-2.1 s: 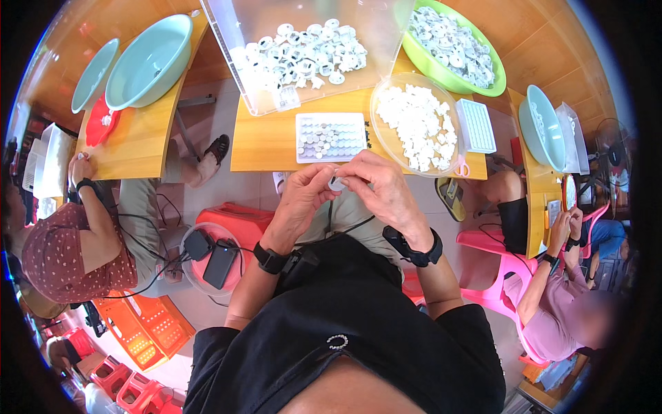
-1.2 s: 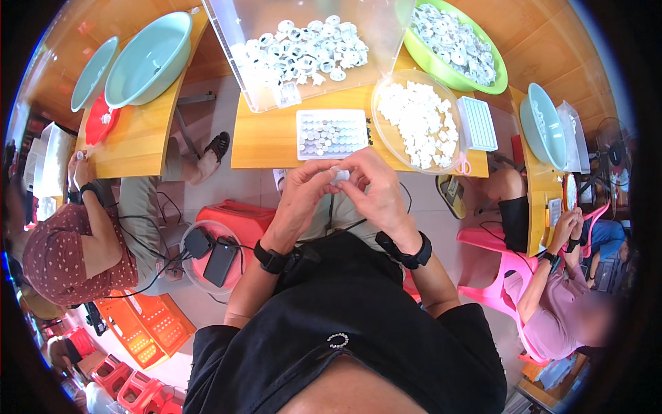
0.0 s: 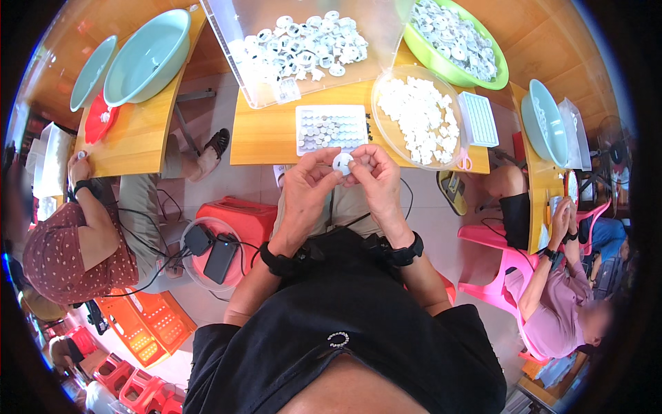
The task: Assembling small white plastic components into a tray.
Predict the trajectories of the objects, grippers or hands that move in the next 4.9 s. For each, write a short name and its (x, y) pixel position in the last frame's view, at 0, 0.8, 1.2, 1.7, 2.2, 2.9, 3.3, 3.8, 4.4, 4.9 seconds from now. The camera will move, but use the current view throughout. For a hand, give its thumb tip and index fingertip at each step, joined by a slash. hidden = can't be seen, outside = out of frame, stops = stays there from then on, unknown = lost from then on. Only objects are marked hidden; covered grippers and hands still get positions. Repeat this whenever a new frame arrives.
round white plastic housing: hidden hidden hidden hidden hidden hidden (336, 68) (323, 72) (308, 154) (315, 168)
left hand: (340, 173)/(340, 153) (335, 177)/(345, 156) (331, 178)/(347, 159) (329, 174)/(330, 162) (324, 171)/(328, 164) (271, 128)/(270, 122) (278, 125)/(276, 120) (279, 122)/(276, 116) (306, 156)/(312, 136) (305, 165)/(314, 157)
right hand: (349, 162)/(352, 159) (347, 172)/(351, 157) (349, 171)/(352, 161) (341, 173)/(344, 163) (337, 175)/(342, 166) (449, 33)/(449, 26) (349, 80)/(349, 76) (327, 80)/(333, 78) (329, 166)/(321, 155) (321, 185)/(320, 151)

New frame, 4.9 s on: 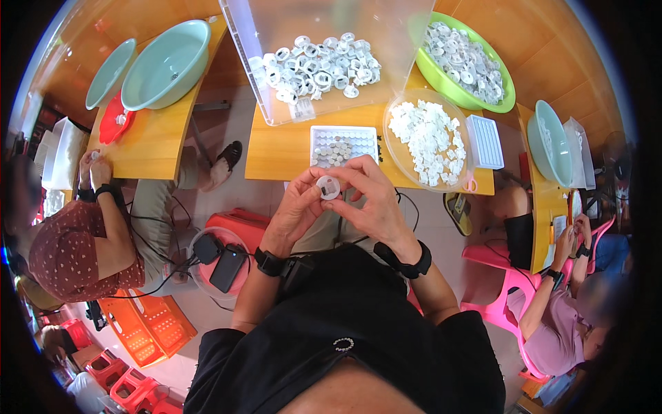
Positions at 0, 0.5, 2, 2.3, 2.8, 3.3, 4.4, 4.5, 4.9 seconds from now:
round white plastic housing: (328, 187) (337, 186) (404, 188) (414, 191) (395, 191) (390, 192) (398, 197) stops
small pink-handled scissors: (470, 179) (470, 179) (470, 179) (470, 179) (470, 179) (467, 180) (471, 224) (469, 224) (430, 226)
left hand: (318, 184)/(327, 176) (323, 178)/(335, 177) (395, 173)/(408, 179) (402, 175)/(413, 183) (383, 174)/(396, 179) (376, 173)/(391, 183) (385, 180)/(398, 186) (386, 180)/(398, 186) (389, 183)/(404, 187)
right hand: (332, 204)/(333, 171) (346, 194)/(347, 173) (405, 194)/(403, 187) (429, 200)/(427, 193) (474, 177)/(479, 178) (465, 179)/(471, 182) (463, 227)/(463, 212) (457, 224)/(458, 210) (420, 233)/(424, 216)

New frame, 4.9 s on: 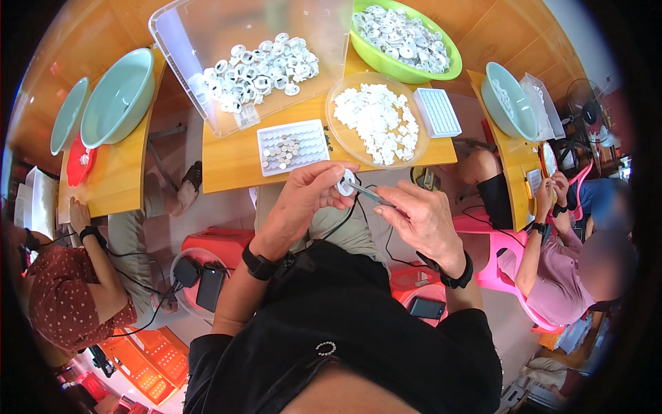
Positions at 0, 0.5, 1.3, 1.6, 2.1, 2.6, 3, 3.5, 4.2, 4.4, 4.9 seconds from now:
round white plastic housing: (345, 182) (347, 183) (346, 184) (345, 186) (342, 185) (343, 186) (344, 185) (346, 189) (345, 182) (360, 180) (328, 187)
small pink-handled scissors: (381, 200) (377, 193) (373, 192) (368, 194) (378, 194) (375, 196) (371, 194) (370, 195) (403, 190) (439, 183) (448, 188)
left hand: (336, 168)/(354, 170) (339, 169)/(354, 170) (341, 171)/(354, 173) (348, 177)/(355, 176) (335, 168)/(350, 178) (339, 170)/(353, 179) (342, 170)/(353, 178) (347, 175)/(354, 183) (339, 164)/(354, 178) (356, 162)/(369, 179) (317, 169)/(334, 178)
right hand: (379, 212)/(380, 193) (378, 205)/(381, 194) (379, 205)/(380, 192) (382, 210)/(383, 199) (384, 206)/(391, 203) (381, 208)/(385, 206) (383, 212)/(386, 204) (383, 213)/(383, 207) (399, 209)/(403, 204) (426, 195)/(429, 184) (441, 198)/(446, 189)

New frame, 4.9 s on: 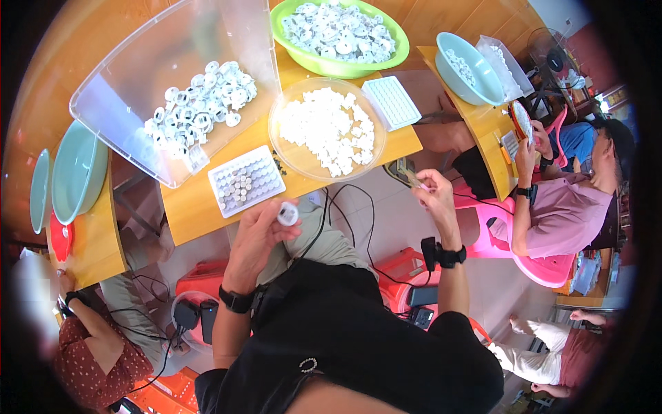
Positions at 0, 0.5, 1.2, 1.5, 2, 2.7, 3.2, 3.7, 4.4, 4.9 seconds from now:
round white plastic housing: (288, 214) (274, 227) (253, 230) (234, 240) (233, 241) (248, 228) (255, 230) (246, 227) stops
small pink-handled scissors: (416, 183) (393, 148) (394, 145) (388, 141) stops
silver button cell battery: hidden hidden hidden hidden (252, 184) (249, 223) (253, 231) hidden hidden hidden
silver button cell battery: hidden hidden hidden hidden hidden hidden hidden hidden (251, 168) (244, 228)
left hand: (271, 200)/(293, 203) (257, 212)/(281, 215) (235, 220)/(257, 219) (217, 233)/(237, 226) (215, 240)/(230, 225) (238, 225)/(248, 211) (246, 225)/(254, 215) (233, 227)/(244, 216) stops
right hand: (414, 190)/(417, 179) (386, 149)/(391, 141) (400, 157)/(403, 148) (395, 161)/(398, 158) (257, 184)/(257, 182) (259, 220)/(255, 218) (264, 228)/(253, 222) (261, 191)/(258, 190) (256, 167)/(256, 167) (254, 227)/(246, 224)

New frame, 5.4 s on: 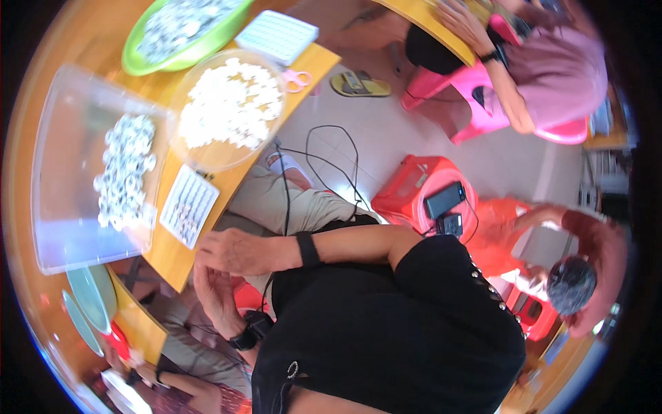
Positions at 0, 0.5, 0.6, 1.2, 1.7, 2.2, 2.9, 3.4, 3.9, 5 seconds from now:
round white plastic housing: (202, 250) (194, 250) (195, 243) (208, 237) (213, 251) (215, 251) (204, 262) (212, 259) (216, 260) (217, 248)
small white plastic cover: hidden hidden hidden hidden hidden hidden hidden hidden (244, 136) (212, 250)
left hand: (198, 264)/(204, 249) (182, 253)/(189, 240) (182, 244)/(188, 232) (193, 239)/(200, 220) (201, 255)/(206, 241) (208, 256)/(209, 242) (194, 270)/(197, 257) (202, 267)/(205, 252) (206, 268)/(209, 253) (210, 249)/(212, 233)
right hand: (213, 267)/(209, 259) (200, 244)/(207, 239) (204, 239)/(210, 234) (210, 229)/(215, 226) (213, 244)/(209, 240) (213, 247)/(205, 240) (265, 120)/(262, 116) (254, 133)/(249, 125) (252, 134)/(247, 128) (218, 245)/(208, 243)

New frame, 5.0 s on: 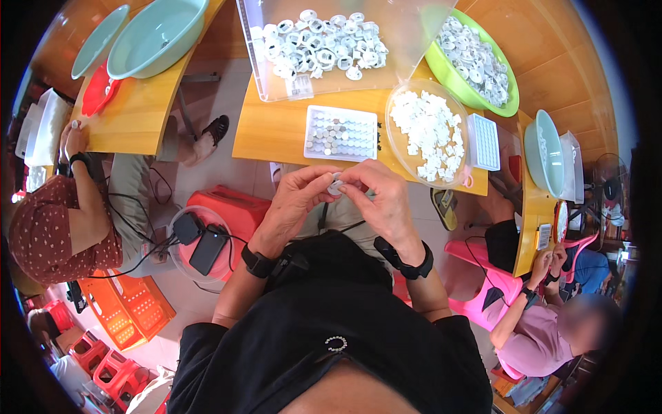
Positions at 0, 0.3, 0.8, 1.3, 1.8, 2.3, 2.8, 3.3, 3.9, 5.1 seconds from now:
left hand: (326, 177)/(338, 171) (327, 178)/(339, 173) (330, 177)/(341, 171) (333, 178)/(341, 168) (338, 183)/(343, 173) (334, 181)/(338, 170) (332, 179)/(341, 166) (332, 182)/(344, 170) (338, 179)/(346, 169) (282, 118)/(281, 111)
right hand: (346, 187)/(345, 178) (346, 189)/(345, 180) (342, 187)/(342, 181) (348, 182)/(351, 173) (344, 181)/(346, 179) (342, 180)/(346, 177) (344, 184)/(348, 168) (343, 187)/(348, 173) (351, 179)/(357, 170) (495, 57)/(495, 51)

